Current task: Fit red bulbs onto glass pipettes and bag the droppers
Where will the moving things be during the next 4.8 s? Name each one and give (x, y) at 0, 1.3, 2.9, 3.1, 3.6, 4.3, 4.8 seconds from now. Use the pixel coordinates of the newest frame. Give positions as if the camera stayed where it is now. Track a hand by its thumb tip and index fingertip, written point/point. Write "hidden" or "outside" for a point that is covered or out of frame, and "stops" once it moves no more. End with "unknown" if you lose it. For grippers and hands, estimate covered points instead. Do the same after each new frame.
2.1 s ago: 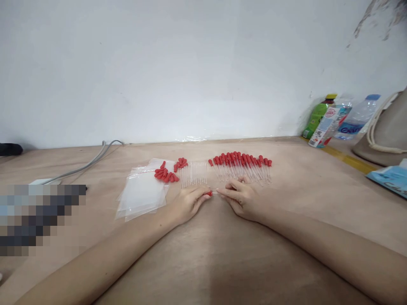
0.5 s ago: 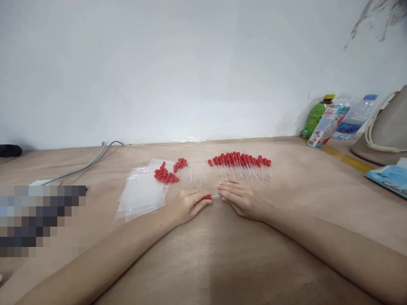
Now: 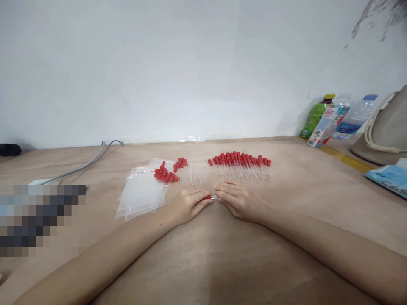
red rubber bulb: (207, 197) (207, 162) stops
clear glass pipette: (218, 197) (211, 174) stops
red rubber bulb: (163, 164) (163, 164) (163, 163) (163, 162) (203, 188) (207, 196) (209, 196)
clear glass pipette: hidden hidden (222, 182) (222, 182) (219, 187) (218, 195) (219, 194)
left hand: (210, 201)/(214, 197) (204, 205)/(212, 198) (167, 165)/(161, 168) (165, 162)/(161, 165) (206, 192)/(207, 187) (207, 198)/(210, 198) (210, 200)/(212, 199)
right hand: (224, 198)/(215, 196) (210, 165)/(218, 169) (229, 185)/(223, 184) (230, 185)/(225, 185) (227, 190)/(223, 189) (225, 195)/(219, 196) (226, 194)/(222, 197)

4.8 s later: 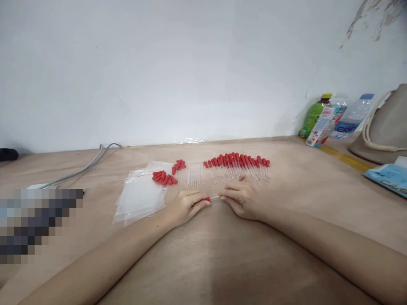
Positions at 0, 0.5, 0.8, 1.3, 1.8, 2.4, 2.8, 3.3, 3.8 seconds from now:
red rubber bulb: (207, 199) (204, 202) (205, 201) (215, 173) (210, 155) stops
clear glass pipette: (218, 197) (217, 200) (217, 200) (229, 180) (215, 167) hidden hidden hidden hidden
clear glass pipette: hidden hidden hidden hidden hidden hidden (203, 178) (229, 181) (226, 185)
left hand: (209, 203)/(211, 201) (210, 205)/(211, 204) (210, 204)/(211, 203) (204, 198)/(205, 185) (209, 209)/(217, 199) (209, 208)/(218, 199) (209, 208)/(217, 199) (188, 173)/(187, 174) (181, 163)/(177, 166)
right hand: (225, 196)/(221, 199) (221, 199)/(225, 205) (218, 198)/(222, 207) (231, 183)/(232, 189) (212, 165)/(217, 171) (204, 169)/(208, 171) (205, 170)/(205, 170) (236, 185)/(230, 182) (234, 187)/(230, 187)

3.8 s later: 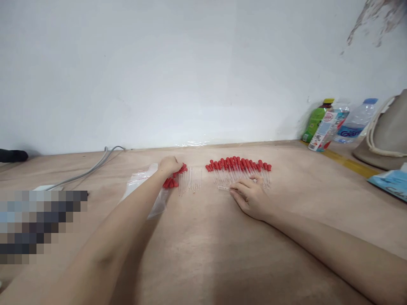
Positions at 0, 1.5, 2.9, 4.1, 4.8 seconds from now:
red rubber bulb: (179, 165) (202, 189) (205, 200) (212, 162) (212, 162)
clear glass pipette: (227, 189) (216, 191) (216, 199) (217, 173) hidden
left hand: (182, 167)/(178, 169) (207, 192)/(209, 191) (210, 203)/(212, 199) stops
right hand: (235, 191)/(231, 191) (223, 195)/(216, 193) (215, 198)/(216, 203) (214, 168)/(218, 172) (203, 174)/(208, 177)

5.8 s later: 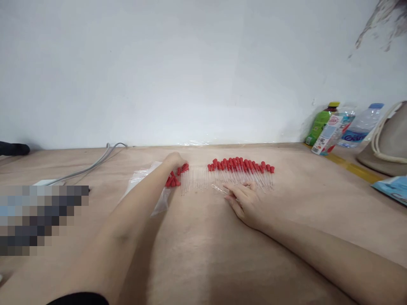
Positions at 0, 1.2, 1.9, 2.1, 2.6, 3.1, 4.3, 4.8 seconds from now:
red rubber bulb: (185, 164) (204, 196) (206, 204) (207, 205) (208, 201) (208, 202) (226, 157) hidden
clear glass pipette: (221, 190) (219, 196) (219, 203) (219, 204) (219, 200) (218, 202) (231, 170) hidden
left hand: (186, 164)/(183, 166) (209, 200)/(203, 195) (210, 206)/(213, 207) (210, 207)/(213, 210) (210, 204)/(213, 200) (211, 206)/(214, 202) (206, 201)/(210, 197) (206, 202)/(211, 194)
right hand: (230, 196)/(224, 189) (229, 199)/(225, 198) (229, 204)/(223, 207) (232, 201)/(222, 206) (227, 200)/(223, 201) (225, 203)/(220, 205) (229, 166)/(234, 175) (212, 171)/(217, 174)

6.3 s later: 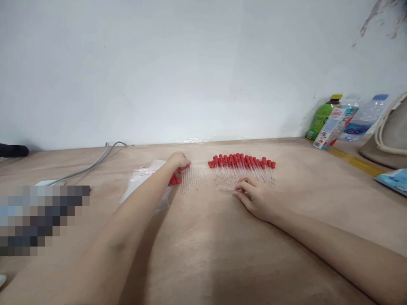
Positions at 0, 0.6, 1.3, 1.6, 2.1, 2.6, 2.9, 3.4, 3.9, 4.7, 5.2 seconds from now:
red rubber bulb: hidden (199, 187) (204, 191) (204, 191) (204, 197) (205, 200) (205, 201) (204, 196) (218, 156) hidden hidden
clear glass pipette: (230, 191) (220, 191) (219, 193) (218, 193) (218, 199) (219, 199) (219, 200) (216, 198) (225, 168) hidden hidden
right hand: (238, 192)/(238, 193) (228, 193)/(230, 196) (228, 196)/(221, 195) (228, 198)/(221, 198) (226, 201)/(221, 202) (226, 198)/(221, 200) (223, 199)/(222, 204) (219, 198)/(223, 203) (223, 164)/(226, 172) (206, 168)/(211, 172) (205, 172)/(208, 177)

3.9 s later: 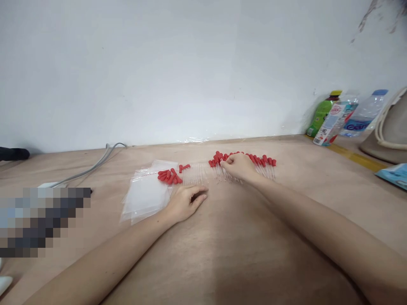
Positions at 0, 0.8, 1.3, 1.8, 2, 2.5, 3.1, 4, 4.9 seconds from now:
red rubber bulb: hidden hidden hidden hidden hidden (191, 161) (205, 188) (207, 195) (205, 195)
clear glass pipette: hidden hidden (204, 175) (227, 179) (232, 180) (228, 181) (221, 189) (220, 196) (219, 195)
pile of red rubber bulbs: (170, 177) (170, 177) (173, 177) (185, 175) (184, 178) (181, 176) stops
left hand: (205, 195)/(210, 191) (204, 195)/(210, 193) (172, 170)/(170, 166) (187, 172)/(184, 165) (190, 164)/(187, 160) (196, 159)/(195, 157) (209, 192)/(203, 190) (209, 196)/(212, 196) (209, 198)/(211, 181)
right hand: (223, 163)/(227, 171) (207, 167)/(212, 170) (206, 171)/(208, 176) (233, 181)/(238, 185) (237, 182)/(242, 187) (234, 184)/(234, 184) (229, 191)/(225, 191) (229, 195)/(222, 199) (225, 194)/(221, 196)

